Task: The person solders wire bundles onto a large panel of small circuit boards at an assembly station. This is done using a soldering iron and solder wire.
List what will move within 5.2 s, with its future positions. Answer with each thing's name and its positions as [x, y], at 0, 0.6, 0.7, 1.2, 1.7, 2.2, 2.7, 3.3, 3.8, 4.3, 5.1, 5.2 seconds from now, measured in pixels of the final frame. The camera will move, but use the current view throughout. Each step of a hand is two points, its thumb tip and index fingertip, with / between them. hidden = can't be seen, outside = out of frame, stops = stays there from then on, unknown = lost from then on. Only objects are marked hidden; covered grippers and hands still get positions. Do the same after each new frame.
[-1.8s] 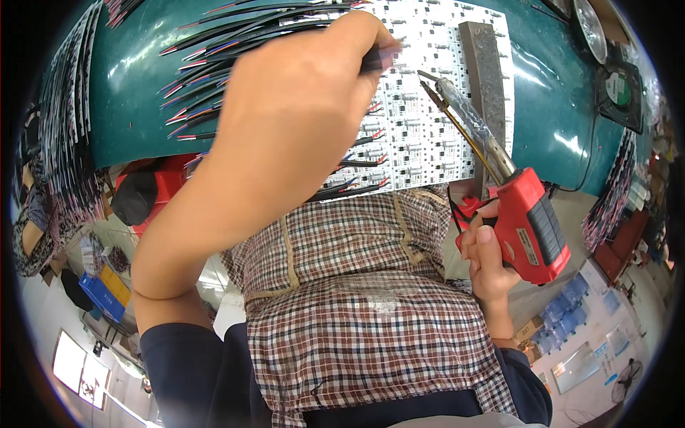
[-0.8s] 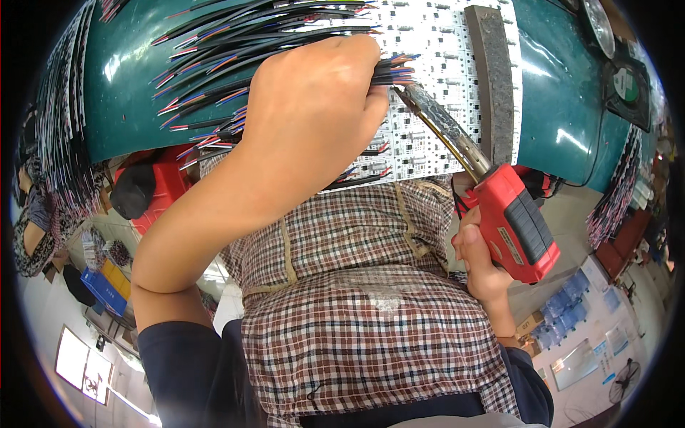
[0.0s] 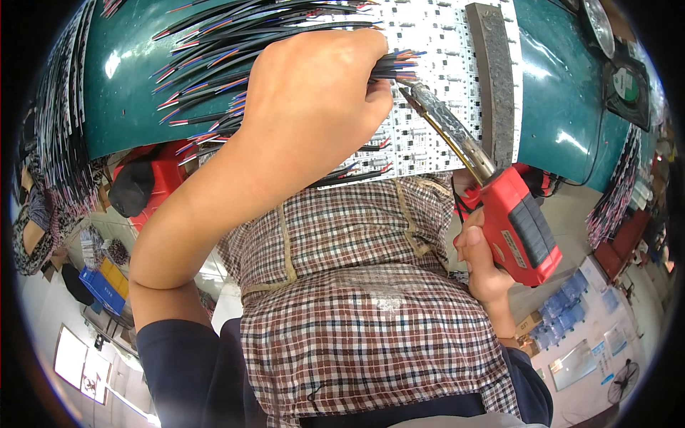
red soldering gun: [507, 209] [517, 213] [520, 211] [529, 222] [502, 219] [498, 218] [500, 222] [499, 221] [511, 227] [523, 232] [497, 231] [497, 231]
black wire bundle with blue-orange tips: [383, 67] [388, 75] [387, 71] [392, 46] [374, 94] [379, 100] [374, 78] [375, 70] [378, 76] [365, 32] [371, 121] [371, 121]
left hand: [378, 78]/[370, 62] [378, 83]/[369, 66] [381, 83]/[373, 62] [381, 57]/[384, 37] [379, 99]/[364, 92] [373, 99]/[363, 92] [374, 94]/[363, 87] [373, 87]/[365, 73] [376, 92]/[363, 85] [385, 34]/[379, 15] [377, 119]/[363, 114] [376, 118]/[365, 113]
right hand: [467, 227]/[466, 228] [473, 229]/[476, 231] [477, 228]/[478, 226] [484, 235]/[484, 226] [455, 245]/[460, 229] [455, 242]/[459, 231] [464, 239]/[462, 242] [457, 242]/[459, 239] [470, 241]/[473, 247] [475, 246]/[479, 242] [459, 250]/[463, 251] [458, 251]/[462, 251]

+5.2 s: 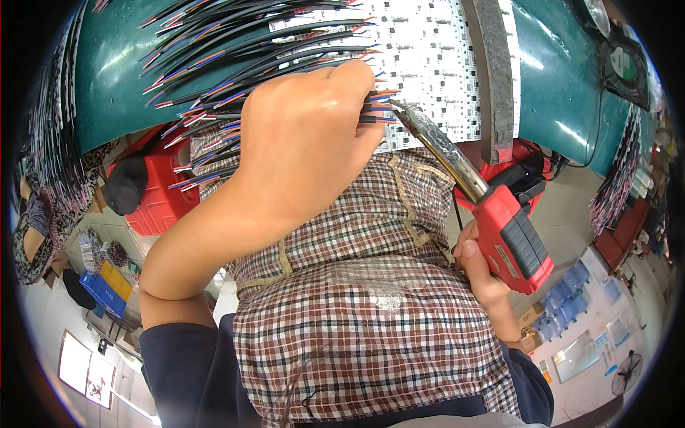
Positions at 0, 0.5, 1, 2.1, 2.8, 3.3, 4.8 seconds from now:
red soldering gun: [501, 221] [504, 228] [498, 226] [517, 234] [494, 229] [497, 232] [506, 237]
black wire bundle with blue-orange tips: [366, 107] [367, 101] [371, 100] [370, 97] [374, 124] [377, 123] [379, 116]
left hand: [372, 105]/[359, 100] [368, 111]/[354, 100] [365, 103]/[361, 99] [376, 90]/[366, 80] [372, 126]/[359, 122] [379, 119]/[367, 114] [370, 117]/[365, 111]
right hand: [461, 243]/[465, 242] [455, 252]/[460, 234] [453, 249]/[458, 234] [469, 250]/[474, 243] [451, 253]/[455, 239] [454, 254]/[459, 238] [460, 255]/[464, 239]

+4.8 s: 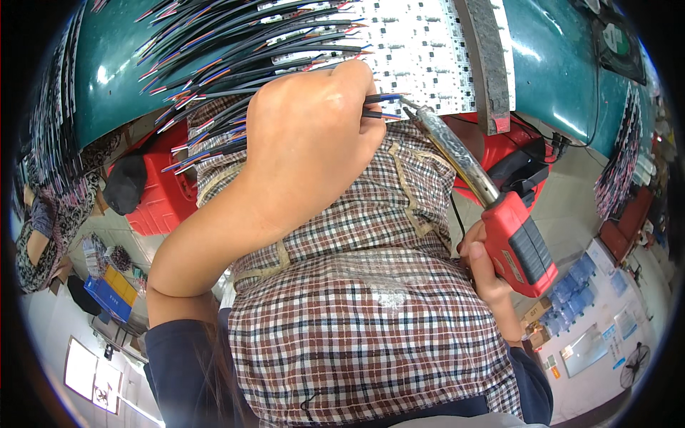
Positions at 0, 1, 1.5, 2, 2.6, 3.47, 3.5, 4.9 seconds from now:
red soldering gun: [508, 227] [593, 180] [509, 64] [569, 86] [543, 60] [627, 156] [627, 156] [557, 103]
white circuit board panel: [396, 34] [396, 34] [397, 62] [370, 78] [357, 79] stops
dark metal weight bar: [487, 43] [487, 43] [485, 30] [529, 69] [504, 60] [499, 28] stops
right hand: [461, 246]/[465, 230] [547, 185]/[551, 165] [478, 90]/[534, 72] [512, 88]/[566, 80] [500, 76]/[554, 65] [556, 150]/[580, 137] [556, 150]/[581, 138] [511, 155]/[508, 105]

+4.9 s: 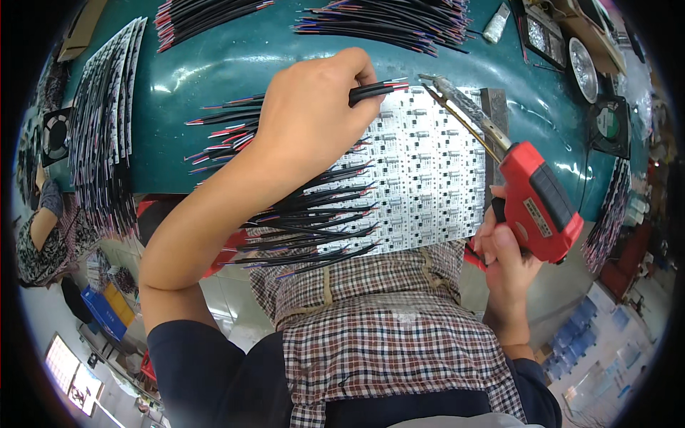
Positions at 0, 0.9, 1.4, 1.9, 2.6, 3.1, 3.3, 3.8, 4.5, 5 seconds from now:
red soldering gun: [528, 184] [509, 175] [517, 175] [514, 181] [518, 184] [515, 188] [530, 192] [539, 193] [522, 204] [508, 199]
black wire bundle with red-white tips: [364, 92] [373, 90] [375, 84] [374, 77] [375, 73] [375, 72] [375, 73] [384, 62] [375, 108] [372, 101]
left hand: [376, 95]/[355, 86] [378, 99]/[358, 94] [381, 96]/[355, 95] [384, 93]/[359, 89] [384, 93]/[360, 87] [384, 89]/[362, 86] [383, 93]/[363, 86] [401, 56]/[380, 63] [382, 116]/[364, 106] [385, 120]/[362, 111]
right hand: [494, 224]/[495, 188] [473, 206]/[485, 185] [481, 206]/[492, 188] [480, 213]/[493, 184] [481, 215]/[494, 185] [481, 218]/[494, 191] [490, 217]/[503, 190] [501, 212]/[507, 195] [487, 227]/[490, 215] [475, 229]/[484, 202]

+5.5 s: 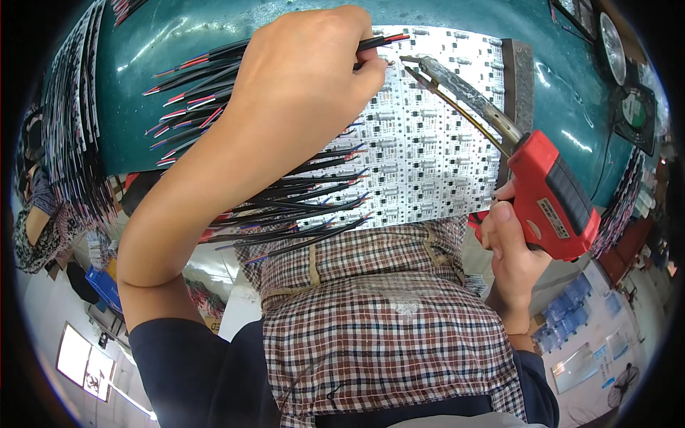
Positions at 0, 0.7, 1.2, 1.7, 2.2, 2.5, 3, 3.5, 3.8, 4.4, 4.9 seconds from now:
red soldering gun: [538, 174] [530, 176] [533, 183] [537, 188] [553, 189] [553, 193] [535, 201] [524, 192] [522, 188] [528, 194] [523, 194]
black wire bundle with red-white tips: [368, 44] [366, 37] [365, 35] [368, 36] [361, 30] outside [366, 88] [366, 83] [367, 80] [367, 69] [368, 61]
left hand: [380, 65]/[350, 49] [371, 55]/[346, 50] [381, 57]/[359, 56] [381, 58]/[359, 59] [387, 33]/[365, 38] outside/[356, 4] [377, 93]/[357, 79] [375, 89]/[355, 77] [374, 89]/[356, 77] [376, 87]/[357, 72] [375, 88]/[353, 70]
right hand: [496, 205]/[509, 173] [492, 206]/[504, 176] [491, 212]/[503, 186] [496, 212]/[504, 191] [512, 204]/[511, 199] [513, 210]/[512, 204] [495, 221]/[499, 207] [485, 219]/[495, 194] [484, 217]/[496, 190] [490, 221]/[500, 195] [483, 222]/[498, 194]

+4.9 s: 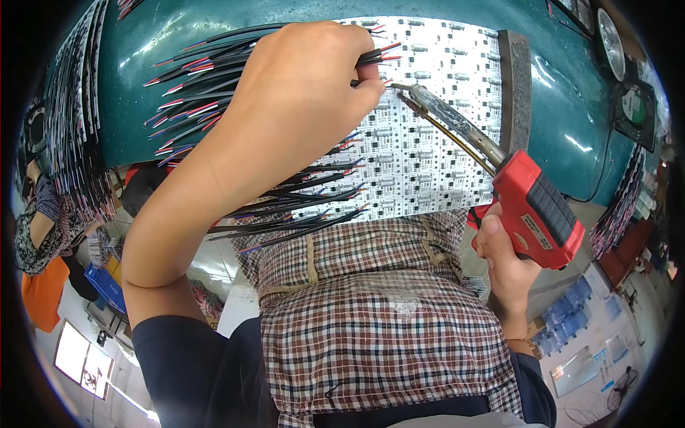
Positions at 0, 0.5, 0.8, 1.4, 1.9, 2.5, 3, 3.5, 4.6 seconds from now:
red soldering gun: [523, 192] [528, 198] [519, 200] [545, 204] [544, 218] [518, 210] [526, 212] [519, 209] [513, 216]
black wire bundle with red-white tips: [367, 57] [368, 52] [368, 52] [368, 52] [369, 99] [367, 107] [368, 105] [366, 83] [367, 83]
left hand: [373, 83]/[352, 65] [376, 84]/[356, 69] [378, 90]/[356, 76] [379, 75]/[355, 60] [378, 95]/[369, 86] [380, 110]/[362, 104] [379, 108]/[363, 99] [374, 102]/[358, 94] [371, 105]/[352, 94]
right hand: [484, 220]/[498, 192] [489, 224]/[498, 201] [483, 226]/[493, 205] [502, 220]/[503, 214] [499, 235]/[502, 223] [479, 233]/[484, 225] [487, 234]/[491, 218] [480, 234]/[485, 217] [477, 239]/[481, 229]

